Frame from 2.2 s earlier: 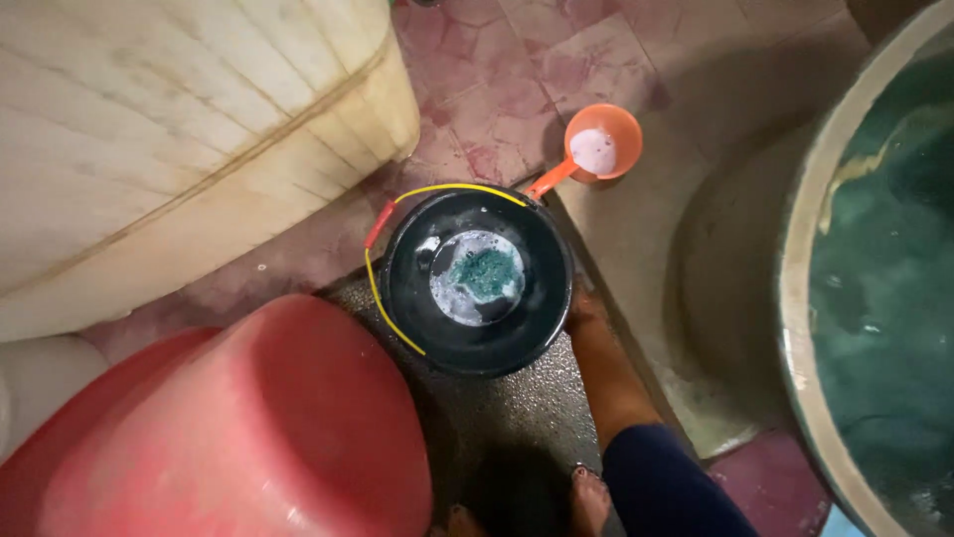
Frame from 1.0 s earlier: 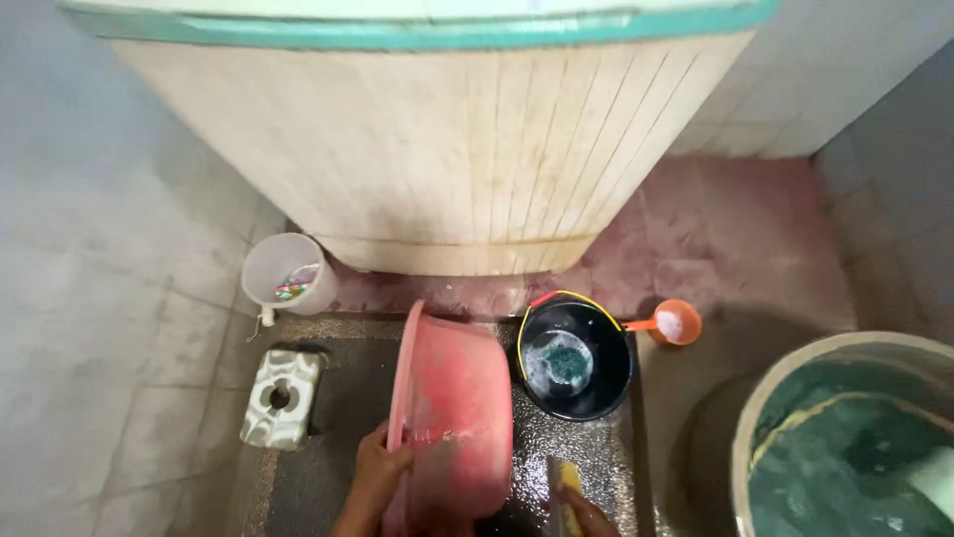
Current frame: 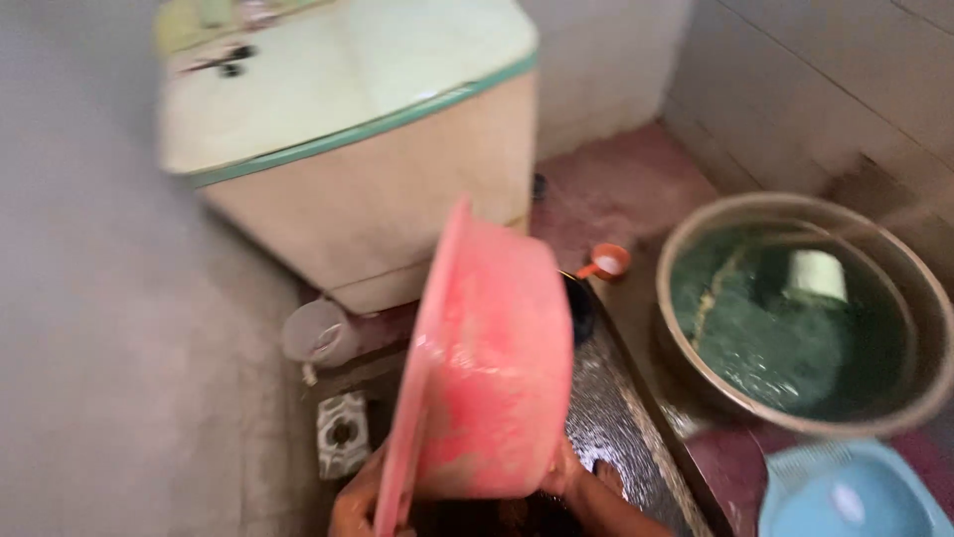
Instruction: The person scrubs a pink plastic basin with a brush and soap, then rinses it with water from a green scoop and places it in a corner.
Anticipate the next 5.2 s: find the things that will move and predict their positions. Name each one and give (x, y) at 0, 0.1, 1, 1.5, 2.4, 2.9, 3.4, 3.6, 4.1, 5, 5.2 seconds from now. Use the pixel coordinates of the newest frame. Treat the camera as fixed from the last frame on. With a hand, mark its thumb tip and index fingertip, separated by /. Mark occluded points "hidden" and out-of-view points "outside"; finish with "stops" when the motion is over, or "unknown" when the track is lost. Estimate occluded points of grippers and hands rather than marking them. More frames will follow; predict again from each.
pink plastic basin: (484, 358) (470, 352) (307, 216) (293, 138) (342, 62) (271, 75) (294, 62) (314, 69) (333, 64) (323, 87) (325, 84)
pink scrub brush with yellow bristles: hidden hidden (542, 252) (498, 159) (381, 175) (404, 161) (345, 193) (399, 150) (430, 131) (416, 169) (342, 207)
left hand: outside/(401, 507) outside/(379, 450) (283, 508)/(228, 437) (283, 342)/(272, 298) (330, 236)/(313, 203) (308, 251)/(305, 218) (341, 242)/(329, 210) (355, 245)/(334, 211) (372, 254)/(341, 211) (345, 287)/(340, 245) (346, 295)/(328, 247)
right hand: (531, 415)/(502, 420) (534, 409)/(503, 413) (551, 235)/(523, 241) (499, 139)/(473, 140) (371, 192)/(375, 132) (425, 155)/(396, 130) (351, 218)/(320, 187) (401, 160)/(384, 113) (415, 130)/(410, 98) (415, 205)/(414, 129) (373, 244)/(332, 213)

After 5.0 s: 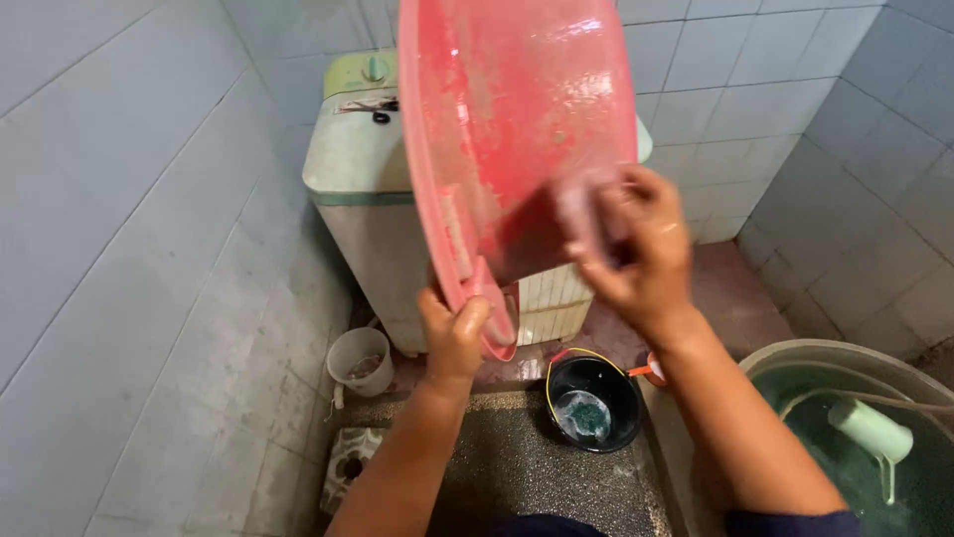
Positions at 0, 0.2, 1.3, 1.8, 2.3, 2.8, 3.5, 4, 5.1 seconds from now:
pink plastic basin: (514, 142) (523, 139) (493, 140) (522, 141) (535, 145) (484, 150) (536, 134) (514, 142) (503, 160)
pink scrub brush with yellow bristles: (589, 213) (514, 230) (557, 145) (543, 215) (534, 166) (533, 135) (471, 198) (544, 148) (506, 53)
left hand: (477, 300)/(480, 265) (481, 305)/(476, 263) (469, 307)/(474, 273) (482, 302)/(480, 255) (489, 311)/(494, 273) (455, 301)/(460, 270) (471, 309)/(467, 262) (450, 326)/(449, 281) (389, 279)/(386, 286)
right hand: (573, 243)/(602, 182) (522, 267)/(511, 231) (557, 174)/(562, 181) (544, 222)/(551, 213) (527, 208)/(527, 162) (530, 187)/(526, 128) (470, 259)/(470, 203) (540, 198)/(527, 145) (497, 120)/(478, 84)

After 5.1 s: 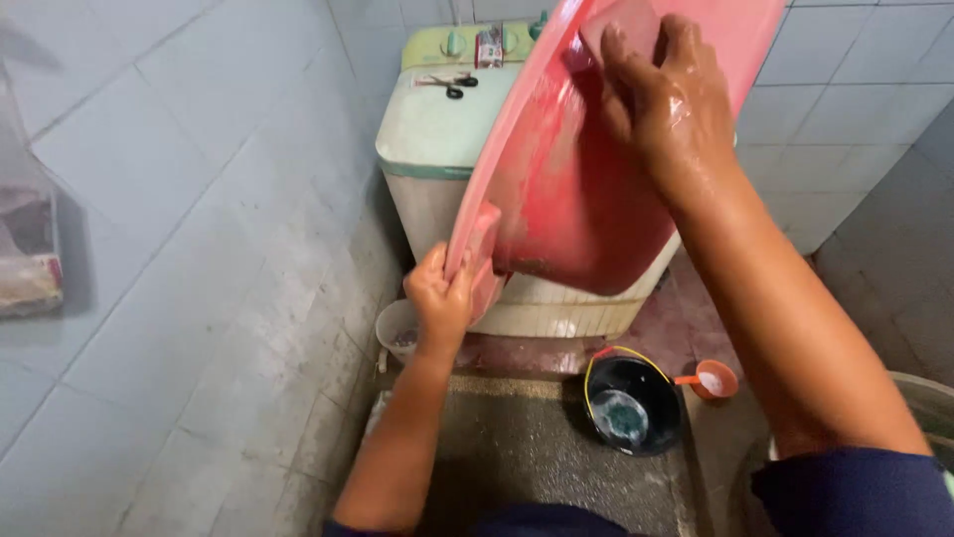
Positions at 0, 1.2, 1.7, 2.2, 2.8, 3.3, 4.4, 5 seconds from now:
pink plastic basin: (596, 149) (631, 169) (642, 197) (586, 137) (559, 138) (560, 194) (576, 183) (597, 202)
pink scrub brush with yellow bristles: (623, 37) (558, 138) (819, 173) (741, 206) (700, 183) (674, 102) (681, 332) (702, 333)
left hand: (467, 258)/(462, 264) (485, 294)/(495, 303) (481, 315)/(489, 322) (435, 253)/(452, 245) (439, 264)/(451, 266) (409, 278)/(418, 276) (439, 288)/(456, 280) (434, 236)/(484, 237)
right hand: (601, 107)/(588, 68) (525, 187)/(531, 158) (777, 226)/(814, 197) (753, 203)/(784, 171) (690, 197)/(723, 153) (673, 107)/(673, 78) (668, 329)/(669, 314) (697, 321)/(680, 324)

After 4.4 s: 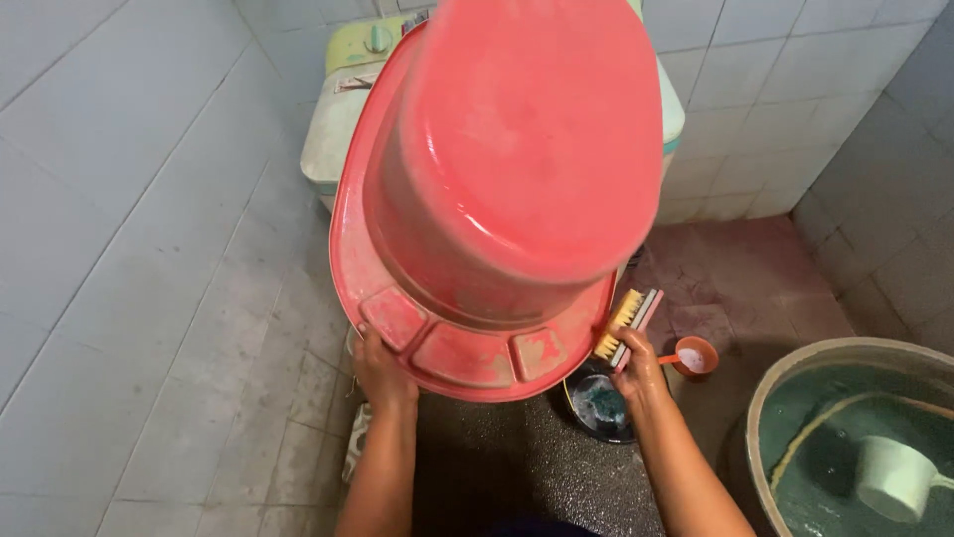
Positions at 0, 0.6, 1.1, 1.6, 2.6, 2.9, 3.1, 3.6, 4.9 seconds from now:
pink plastic basin: (499, 186) (525, 204) (505, 192) (462, 164) (461, 161) (482, 163) (483, 165) (446, 166) (456, 168)
pink scrub brush with yellow bristles: (629, 328) (654, 323) (635, 300) (673, 232) (520, 227) (527, 260) (556, 239) (509, 312) (565, 255)
left hand: (360, 323)/(381, 309) (340, 273)/(405, 259) (387, 219)/(399, 209) (402, 198)/(403, 182) (426, 222)/(427, 203) (441, 221)/(439, 206) (439, 219)/(435, 200) (391, 210)/(386, 187) (416, 226)/(411, 207)
right hand: (615, 328)/(617, 309) (647, 312)/(632, 315) (633, 256)/(620, 267) (641, 247)/(679, 214) (520, 251)/(509, 214) (533, 270)/(532, 243) (552, 266)/(557, 231) (517, 332)/(531, 319) (544, 297)/(541, 280)

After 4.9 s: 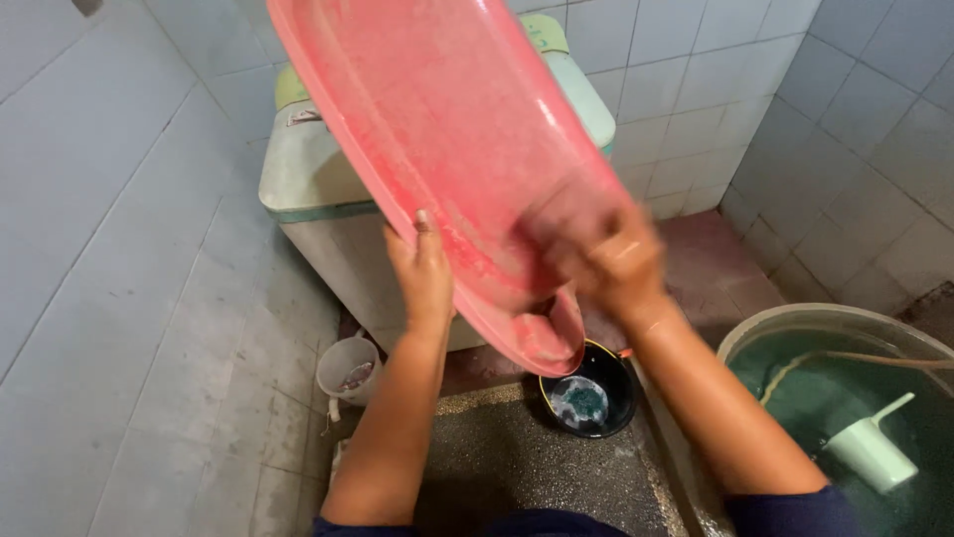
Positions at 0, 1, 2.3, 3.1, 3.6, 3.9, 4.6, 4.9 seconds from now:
pink plastic basin: (455, 157) (513, 171) (484, 135) (479, 144) (492, 146) (486, 156) (521, 167) (521, 202)
pink scrub brush with yellow bristles: (566, 221) (609, 197) (501, 227) (521, 112) (516, 266) (672, 298) (574, 211) (573, 50)
left hand: (422, 213)/(413, 198) (481, 255)/(471, 244) (452, 233)/(433, 214) (427, 248)/(405, 222) (431, 253)/(414, 229) (418, 263)/(406, 242) (429, 300)/(422, 289) (445, 324)/(438, 306)
right hand: (549, 264)/(548, 244) (573, 251)/(574, 219) (528, 265)/(498, 228) (494, 185)/(488, 137) (543, 265)/(538, 247) (657, 317)/(668, 319) (572, 240)/(585, 200) (568, 97)/(571, 60)

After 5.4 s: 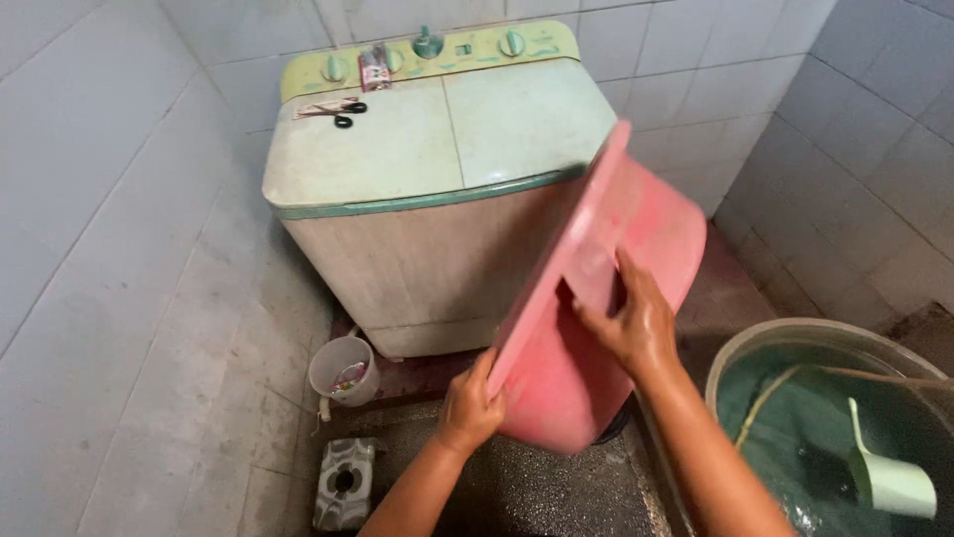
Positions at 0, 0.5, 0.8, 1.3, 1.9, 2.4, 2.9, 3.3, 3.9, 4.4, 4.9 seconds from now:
pink plastic basin: (589, 298) (574, 394) (633, 424) (648, 425) (677, 314) (611, 218) (489, 67) (492, 53) (502, 91) (488, 116) (584, 173)
pink scrub brush with yellow bristles: (593, 279) (650, 343) (662, 380) (619, 443) (743, 446) (755, 406) (645, 191) (583, 204) (641, 137) (575, 320) (667, 247)
left hand: (504, 380)/(496, 347) (520, 462)/(520, 425) (550, 468)/(553, 437) (654, 373)/(640, 358) (612, 343)/(605, 294) (482, 351)/(422, 218) (393, 203)/(334, 92) (434, 182)/(423, 159) (434, 187)/(431, 183) (401, 191)/(396, 191) (432, 231)/(432, 222)
right hand: (580, 303)/(620, 245) (670, 332)/(646, 326) (681, 373)/(670, 367) (626, 452)/(620, 409) (734, 469)/(740, 398) (806, 416)/(808, 335) (615, 250)/(667, 131) (563, 244)/(606, 167) (572, 182)/(667, 129) (587, 325)/(588, 297) (629, 296)/(677, 242)

